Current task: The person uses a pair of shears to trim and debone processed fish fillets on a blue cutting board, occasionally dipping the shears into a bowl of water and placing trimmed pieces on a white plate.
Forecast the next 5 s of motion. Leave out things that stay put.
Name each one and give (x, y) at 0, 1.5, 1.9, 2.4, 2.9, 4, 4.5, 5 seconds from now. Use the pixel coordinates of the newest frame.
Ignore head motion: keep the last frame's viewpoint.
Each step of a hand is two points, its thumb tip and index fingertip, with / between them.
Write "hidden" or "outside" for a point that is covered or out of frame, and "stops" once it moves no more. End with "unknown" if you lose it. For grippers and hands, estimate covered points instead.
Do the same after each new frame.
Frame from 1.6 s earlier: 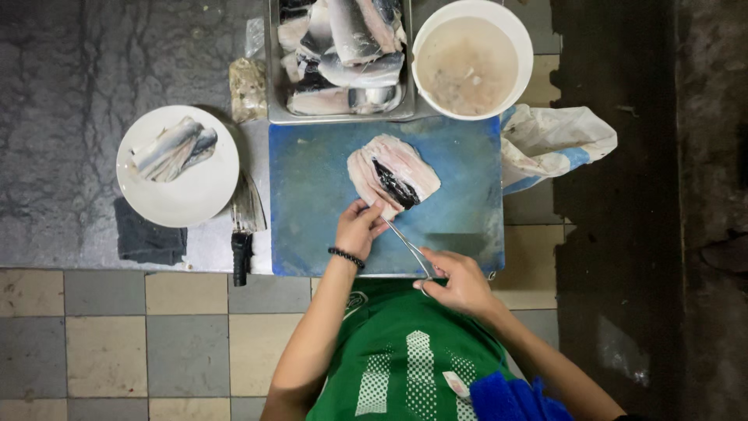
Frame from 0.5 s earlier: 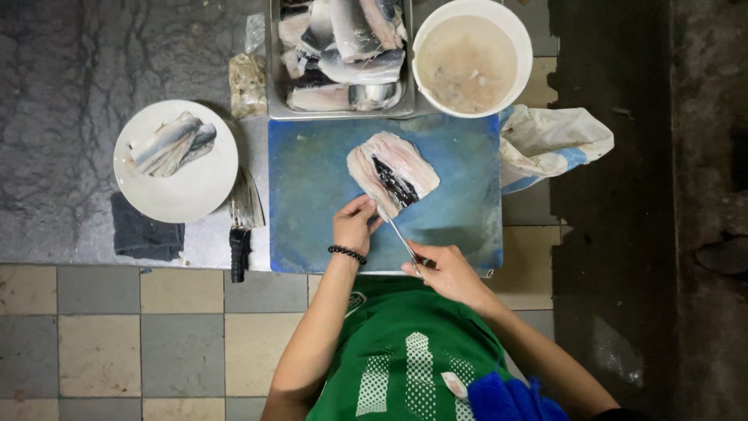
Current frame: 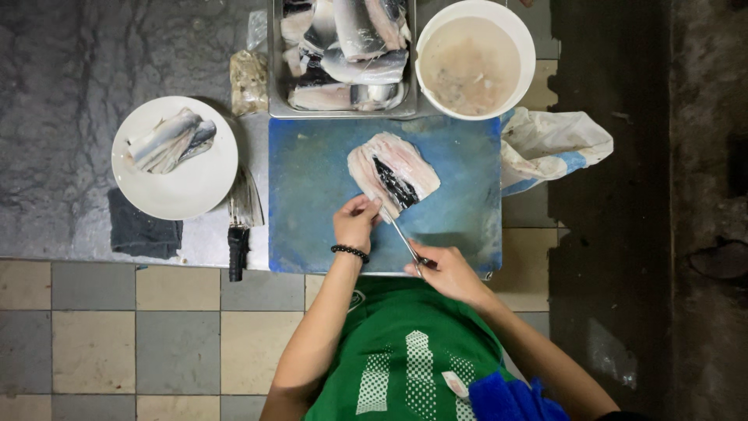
long steel shears with ring handles: (407, 243) (409, 227) (492, 111) (426, 224) (438, 235) (452, 123) (479, 111) (465, 113)
right hand: (408, 268)/(410, 240) (426, 247)/(415, 234) (529, 112)/(481, 122) (457, 246)/(434, 244) (451, 242)/(433, 236) (456, 150)/(455, 133) (467, 134)/(469, 116) (477, 113)/(473, 111)

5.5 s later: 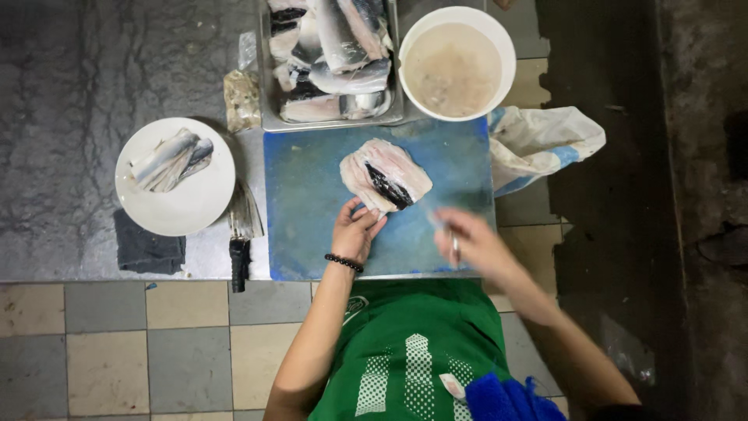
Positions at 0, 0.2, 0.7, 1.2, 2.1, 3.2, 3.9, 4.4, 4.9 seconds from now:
long steel shears with ring handles: (446, 230) (416, 250) (414, 252) (412, 255) (402, 254) (414, 239) (402, 251) (410, 257) (460, 125)
left hand: (374, 212)/(365, 198) (373, 214)/(365, 199) (375, 214)/(366, 200) (374, 213)/(364, 201) (371, 216)/(363, 210) (373, 212)/(373, 208) stops
right hand: (438, 238)/(432, 216) (435, 270)/(422, 262) (434, 265)/(416, 265) (430, 269)/(412, 266) (412, 276)/(400, 263) (440, 252)/(447, 227) (415, 277)/(415, 256) (429, 275)/(418, 275) (501, 136)/(460, 146)

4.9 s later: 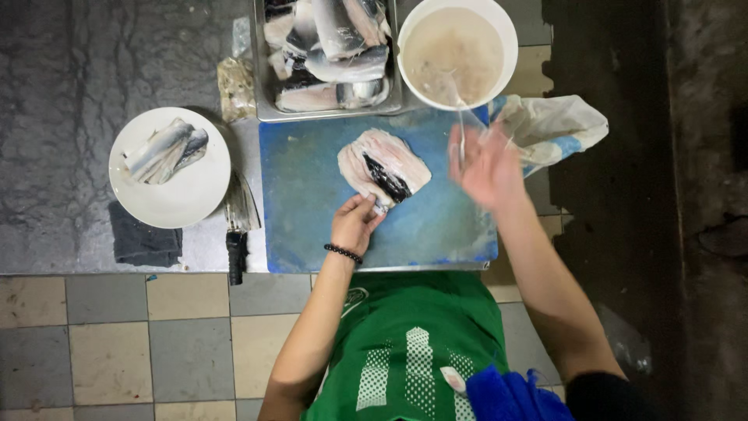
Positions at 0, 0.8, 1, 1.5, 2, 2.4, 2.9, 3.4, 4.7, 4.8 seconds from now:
long steel shears with ring handles: (460, 111) (397, 244) (396, 242) (398, 240) (395, 237) (392, 228) (403, 223) (394, 229) (484, 98) (476, 107)
left hand: (371, 198)/(372, 200) (361, 194)/(360, 186) (362, 195)/(360, 186) (361, 195)/(361, 187) (363, 195)/(358, 187) (361, 188)/(362, 188) (362, 190)/(364, 188) (362, 187)/(365, 187) (360, 177)/(359, 188) (361, 175)/(358, 175)
right hand: (502, 123)/(459, 134) (401, 276)/(399, 255) (401, 272)/(401, 251) (412, 260)/(396, 248) (408, 255)/(395, 247) (397, 242)/(388, 232) (423, 230)/(427, 211) (406, 249)/(399, 233) (522, 93)/(476, 105) (512, 112)/(467, 122)

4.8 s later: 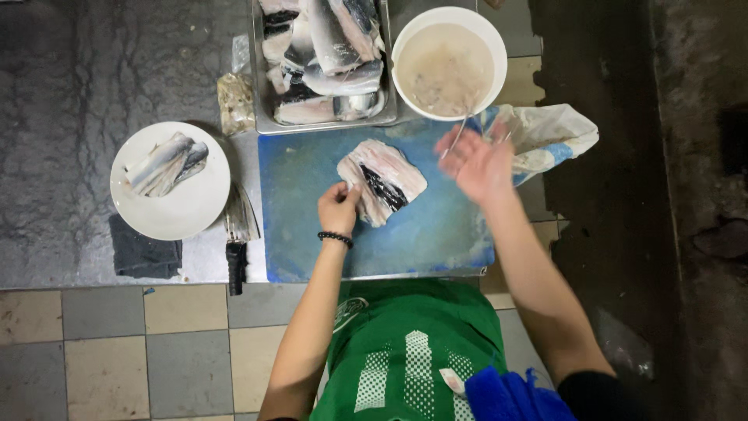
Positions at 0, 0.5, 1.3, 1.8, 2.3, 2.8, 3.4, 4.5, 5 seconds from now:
long steel shears with ring handles: (466, 118) (396, 248) (389, 234) (384, 227) (393, 218) (385, 223) (397, 218) (391, 231) (395, 239)
right hand: (501, 122)/(459, 133) (400, 271)/(394, 251) (390, 256)/(385, 235) (386, 240)/(376, 222) (418, 217)/(428, 197) (394, 242)/(390, 229) (430, 207)/(400, 222) (392, 261)/(394, 244) (398, 271)/(399, 257)

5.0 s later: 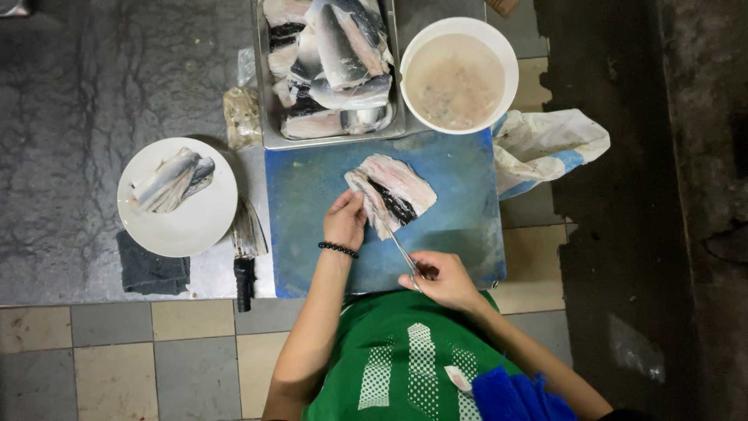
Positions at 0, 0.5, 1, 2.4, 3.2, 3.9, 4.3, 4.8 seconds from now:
long steel shears with ring handles: (400, 248) (393, 237) (402, 249) (396, 243) (432, 228) (434, 217) (389, 243) (380, 234)
right hand: (404, 280)/(404, 265) (393, 268)/(396, 251) (402, 277)/(403, 257) (399, 274)/(402, 261) (430, 234)/(427, 230) (440, 210)/(423, 208) (386, 264)/(387, 256) (380, 253)/(374, 248)

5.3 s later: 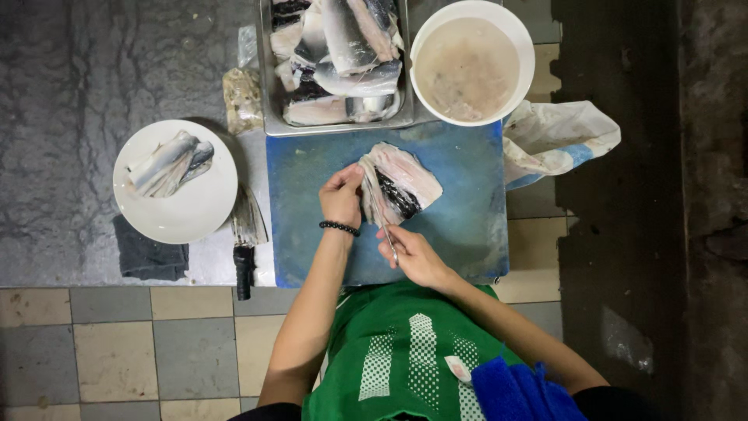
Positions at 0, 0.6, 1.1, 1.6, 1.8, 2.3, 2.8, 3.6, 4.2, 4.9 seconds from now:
long steel shears with ring handles: (387, 232) (383, 212) (399, 207) (387, 214) (395, 215) (408, 185) (404, 222) (480, 129) (474, 143) (400, 218)
left hand: (360, 169)/(359, 166) (360, 169)/(363, 167) (359, 169)/(361, 167) (366, 172)/(368, 168) (357, 174)/(361, 171) (371, 172)/(374, 167) (369, 179)/(370, 163) (368, 168)/(366, 157) (359, 162)/(364, 160) (365, 166)/(368, 163)
right hand: (384, 247)/(380, 239) (395, 241)/(387, 232) (416, 231)/(445, 188) (393, 249)/(396, 219) (409, 221)/(399, 225) (446, 190)/(402, 192) (413, 245)/(405, 224) (529, 150)/(471, 147) (476, 173)/(458, 164) (398, 253)/(409, 216)

